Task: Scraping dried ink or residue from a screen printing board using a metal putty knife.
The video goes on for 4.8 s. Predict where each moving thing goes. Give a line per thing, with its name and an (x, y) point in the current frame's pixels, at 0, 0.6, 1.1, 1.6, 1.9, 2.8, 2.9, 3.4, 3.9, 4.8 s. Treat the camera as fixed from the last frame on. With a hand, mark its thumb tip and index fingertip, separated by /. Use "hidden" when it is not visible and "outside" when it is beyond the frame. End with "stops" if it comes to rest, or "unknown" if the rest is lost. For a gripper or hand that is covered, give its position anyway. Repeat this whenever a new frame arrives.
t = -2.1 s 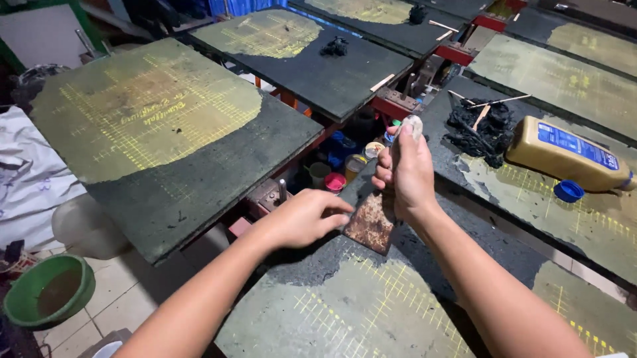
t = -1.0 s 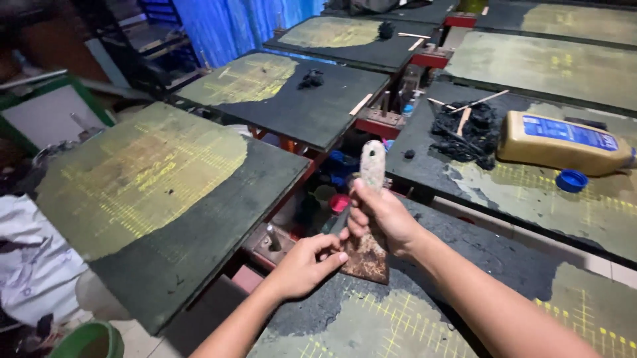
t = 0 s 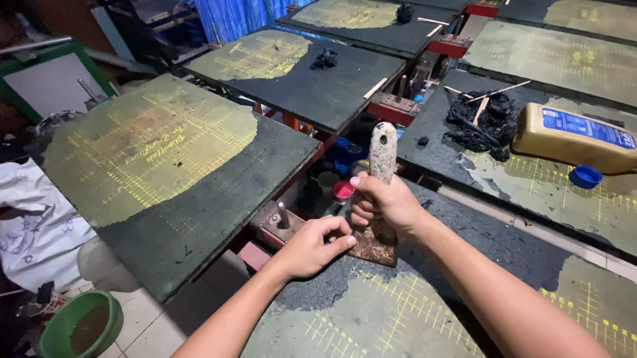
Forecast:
rusty metal putty knife: (378, 199) (380, 202) (404, 187) (389, 204) stops
left hand: (353, 241)/(351, 240) (357, 250)/(352, 249) (357, 295)/(357, 247) (353, 295)/(348, 260) (342, 285)/(336, 275) (352, 243)/(352, 246) (352, 242)/(352, 246) (350, 242)/(349, 247) (352, 234)/(357, 236) (354, 242)/(351, 244)
right hand: (350, 180)/(374, 200) (348, 191)/(372, 207) (397, 145)/(397, 168) (369, 176)/(389, 190) (374, 177)/(392, 195) (364, 181)/(383, 195) (367, 179)/(388, 194) (363, 182)/(383, 197) (371, 175)/(386, 193) (366, 179)/(384, 197)

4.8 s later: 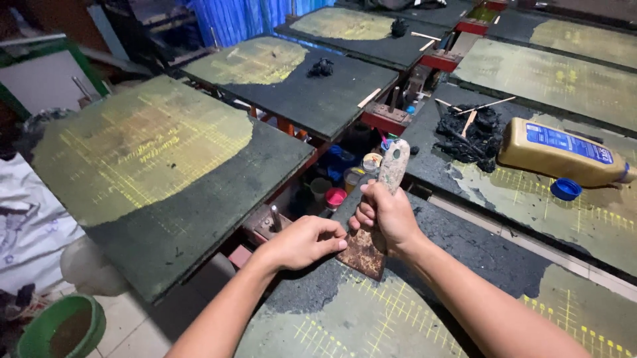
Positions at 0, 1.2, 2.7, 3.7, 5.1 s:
rusty metal putty knife: (377, 214) (375, 213) (379, 216) (377, 214) (399, 226)
left hand: (345, 246)/(342, 249) (344, 247)/(341, 252) (346, 249)/(342, 254) (344, 245)/(341, 250) (349, 261)/(358, 240)
right hand: (358, 184)/(375, 203) (355, 191)/(374, 204) (360, 199)/(378, 209) (360, 190)/(376, 204) (382, 193)/(397, 216)

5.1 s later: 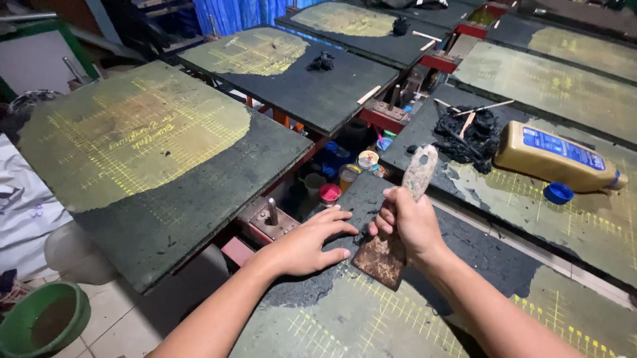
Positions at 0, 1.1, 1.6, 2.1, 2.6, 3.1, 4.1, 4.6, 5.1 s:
left hand: (346, 256)/(355, 234) (350, 262)/(355, 235) (347, 248)/(355, 234) (355, 262)/(358, 235) (353, 247)/(358, 234) (351, 252)/(357, 235) (345, 227)/(344, 222) (350, 227)/(362, 219) (361, 249)/(359, 255)

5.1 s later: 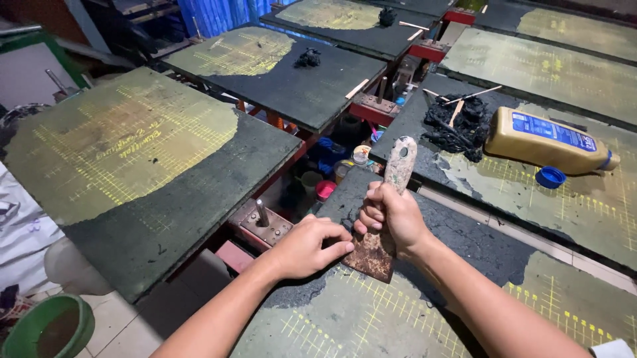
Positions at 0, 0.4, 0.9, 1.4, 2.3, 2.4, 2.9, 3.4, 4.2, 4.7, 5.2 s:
rusty metal putty knife: (383, 214) (382, 211) (382, 213) (383, 209) (380, 214) (382, 214) (382, 217) (385, 211) (397, 267) (410, 253) (405, 255)
left hand: (351, 245)/(350, 251) (351, 240)/(351, 246) (351, 243)/(344, 251) (349, 238)/(346, 248) (349, 244)/(340, 252) (348, 243)/(341, 250) (348, 243)/(339, 253) (348, 233)/(348, 243) (353, 238)/(353, 249) (334, 281)/(348, 270) (331, 273)/(340, 267)
right hand: (364, 192)/(380, 208) (365, 187)/(382, 201) (363, 193)/(381, 208) (366, 186)/(383, 199) (360, 192)/(377, 205) (363, 189)/(381, 204) (364, 193)/(381, 209) (373, 173)/(386, 194) (436, 277)/(389, 244) (416, 268)/(404, 242) (412, 266)/(403, 243)

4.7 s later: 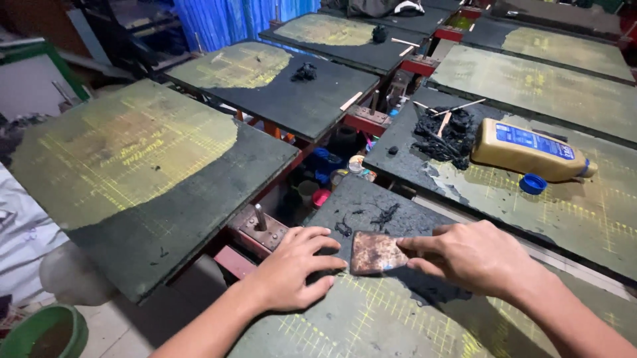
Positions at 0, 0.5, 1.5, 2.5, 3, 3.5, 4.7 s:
rusty metal putty knife: (403, 254) (399, 255) (393, 265) (386, 280) (385, 276) (397, 264) (386, 262)
left hand: (332, 280)/(345, 270) (328, 273)/(337, 267) (319, 263)/(333, 268) (321, 261)/(332, 268) (318, 262)/(332, 268) (326, 277)/(342, 274) (314, 268)/(334, 263)
right hand: (409, 267)/(398, 243) (405, 265)/(397, 244) (402, 275)/(401, 260) (398, 289)/(411, 280) (393, 282)/(390, 264) (402, 274)/(401, 251) (400, 277)/(410, 262)

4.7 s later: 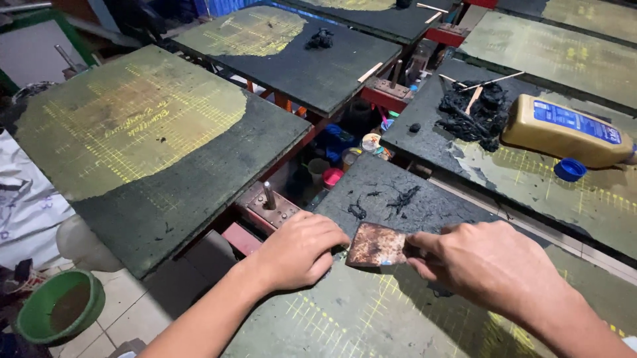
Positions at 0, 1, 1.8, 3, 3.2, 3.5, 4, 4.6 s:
left hand: (324, 251)/(346, 245) (331, 261)/(341, 254) (333, 265)/(342, 254) (329, 251)/(344, 242) (329, 251)/(342, 244) (332, 255)/(350, 242) (329, 251)/(342, 243) (324, 242)/(338, 237)
right hand: (416, 265)/(428, 249) (421, 259)/(435, 247) (419, 258)/(437, 247) (416, 256)/(431, 245) (413, 256)/(427, 244) (417, 256)/(428, 245) (414, 269)/(425, 257) (413, 277)/(431, 266)

